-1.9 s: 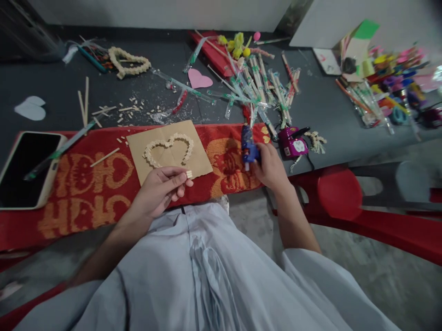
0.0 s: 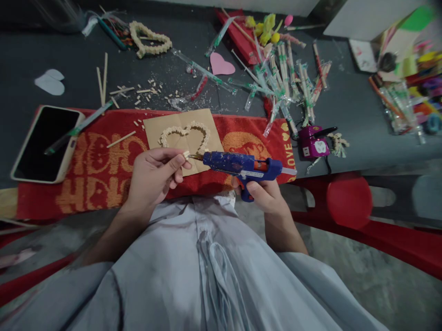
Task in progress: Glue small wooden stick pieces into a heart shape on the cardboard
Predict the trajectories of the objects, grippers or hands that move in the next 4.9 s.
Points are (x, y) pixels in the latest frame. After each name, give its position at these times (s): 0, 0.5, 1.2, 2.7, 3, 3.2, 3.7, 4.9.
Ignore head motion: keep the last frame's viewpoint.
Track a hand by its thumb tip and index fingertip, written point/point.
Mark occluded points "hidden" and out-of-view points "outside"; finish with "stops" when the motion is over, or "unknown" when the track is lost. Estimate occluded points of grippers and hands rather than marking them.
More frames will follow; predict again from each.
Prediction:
blue hot glue gun: (244, 168) (250, 162) (249, 143) (233, 142) stops
small cluster of glued wooden stick pieces: (186, 154) (183, 149) (156, 149) (115, 157) (110, 138) (114, 134) (120, 140) (133, 142)
tiny wooden stick piece: hidden hidden hidden hidden (121, 117) (122, 128) (125, 139) (137, 143)
left hand: (194, 155)/(183, 155) (188, 151)/(180, 155) (161, 149)/(155, 152) (115, 159)/(117, 159) (115, 140)/(114, 140) (118, 133)/(118, 140) (120, 139)/(121, 146) (137, 138)/(131, 149)
right hand: (246, 184)/(233, 189) (251, 176)/(238, 184) (248, 132)/(254, 127) (143, 98)/(146, 100) (114, 118)/(128, 119) (116, 127)/(126, 128) (123, 141)/(128, 138) (135, 147)/(138, 144)

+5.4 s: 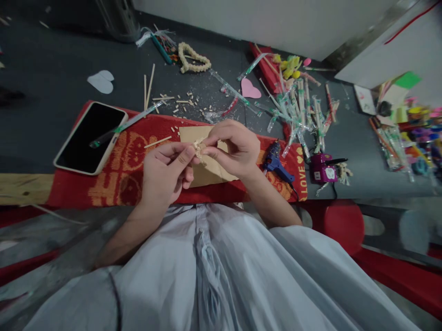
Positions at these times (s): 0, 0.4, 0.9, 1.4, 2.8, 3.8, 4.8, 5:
small cluster of glued wooden stick pieces: (197, 146) (198, 150) (199, 153) (198, 148) (197, 152) (198, 155) (197, 149) (197, 148)
left hand: (206, 147)/(194, 152) (210, 151)/(194, 156) (210, 153)/(194, 158) (207, 148)/(193, 156) (207, 148)/(192, 160) (210, 155)/(192, 161) (206, 151)/(193, 154) (202, 150)/(192, 151)
right hand: (200, 155)/(199, 144) (200, 158)/(203, 140) (199, 161)/(202, 141) (197, 155)/(209, 134) (196, 160)/(206, 154) (203, 158)/(209, 160) (202, 162)/(212, 146) (200, 165)/(208, 149)

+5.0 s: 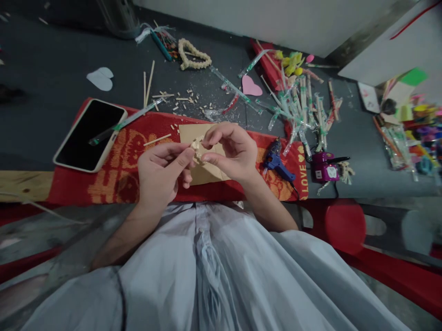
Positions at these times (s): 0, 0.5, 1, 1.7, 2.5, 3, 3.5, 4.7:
small cluster of glued wooden stick pieces: (195, 145) (197, 145) (138, 126) (122, 122) (168, 139) (172, 143) (169, 144) (189, 158)
left hand: (200, 147)/(190, 149) (203, 148)/(191, 151) (139, 130)/(136, 131) (130, 126)/(123, 131) (171, 142)/(163, 146) (177, 147)/(165, 149) (176, 148)/(165, 151) (198, 159)/(185, 164)
right hand: (199, 163)/(207, 146) (204, 147)/(212, 148) (244, 106)/(251, 106) (251, 109)/(249, 114) (238, 122)/(239, 124) (241, 119)/(238, 119) (209, 108)/(212, 114) (190, 166)/(185, 155)

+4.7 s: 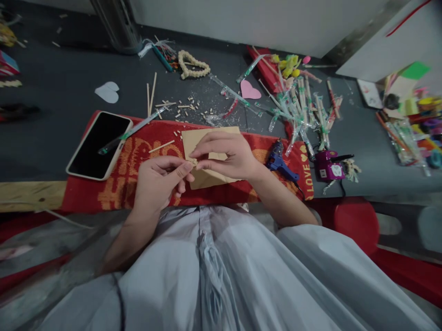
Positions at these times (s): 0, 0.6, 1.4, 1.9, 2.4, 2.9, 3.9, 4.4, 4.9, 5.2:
blue hot glue gun: (279, 161) (279, 161) (279, 161) (295, 152) (314, 159) (286, 171) (284, 170) (291, 149) (262, 158) (262, 158)
small cluster of glued wooden stick pieces: (193, 163) (196, 166) (218, 158) (240, 167) (233, 156) (230, 158) (231, 158) (208, 150) (197, 146) (192, 146)
left hand: (202, 164)/(190, 169) (206, 167)/(190, 172) (226, 163)/(211, 162) (249, 173)/(232, 170) (236, 162)/(227, 162) (237, 164)/(225, 164) (239, 165)/(224, 164) (212, 155)/(205, 157) (200, 148)/(192, 151) (197, 149)/(190, 152)
right hand: (195, 171)/(190, 161) (196, 175)/(192, 167) (281, 155)/(279, 153) (289, 159)/(288, 154) (303, 169)/(282, 179) (285, 182)/(262, 190) (285, 181)/(268, 192) (282, 159)/(285, 158) (268, 130)/(267, 130) (224, 109)/(220, 110)

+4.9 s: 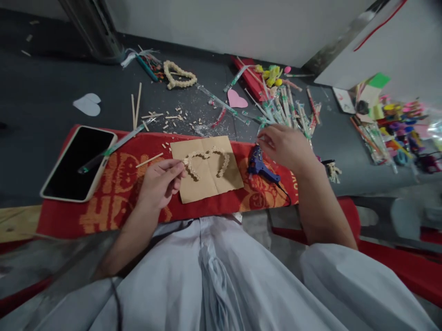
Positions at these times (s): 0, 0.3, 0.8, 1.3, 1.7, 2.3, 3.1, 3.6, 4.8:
right hand: (256, 141)/(254, 140) (212, 120)/(209, 120) (200, 116)/(198, 117) (199, 116)/(197, 117) (184, 108)/(182, 110) (184, 112)/(182, 113) (182, 120)/(179, 122) (180, 131)/(176, 132) (166, 120)/(163, 125)

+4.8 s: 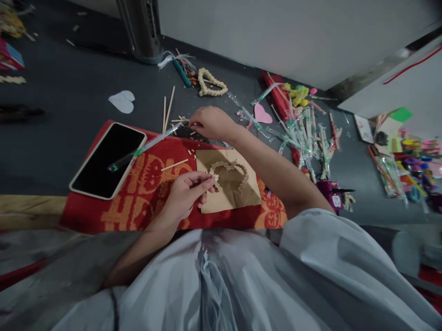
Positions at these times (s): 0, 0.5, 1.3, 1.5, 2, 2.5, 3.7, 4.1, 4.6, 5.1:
small cluster of glued wooden stick pieces: (215, 177) (216, 178) (218, 180) (217, 180) (215, 171) (224, 174) (225, 177) (225, 176) (225, 179) (229, 186)
tiny wooden stick piece: hidden hidden hidden hidden (218, 158) (228, 173) (229, 178) (228, 177) (231, 180) hidden
left hand: (222, 182)/(211, 180) (222, 182)/(211, 182) (223, 185)/(215, 183) (223, 184)/(213, 182) (224, 176)/(211, 175) (231, 175)/(216, 179) (231, 178)/(219, 177) (226, 179)/(220, 176) (225, 180)/(217, 180) (236, 188)/(221, 183)
right hand: (196, 125)/(190, 128) (185, 123)/(184, 123) (196, 148)/(194, 149) (196, 149)/(195, 151) (218, 159)/(214, 156) (233, 171)/(226, 171) (234, 178)/(229, 174) (230, 183)/(223, 176) (232, 189)/(225, 176) (234, 195)/(222, 184)

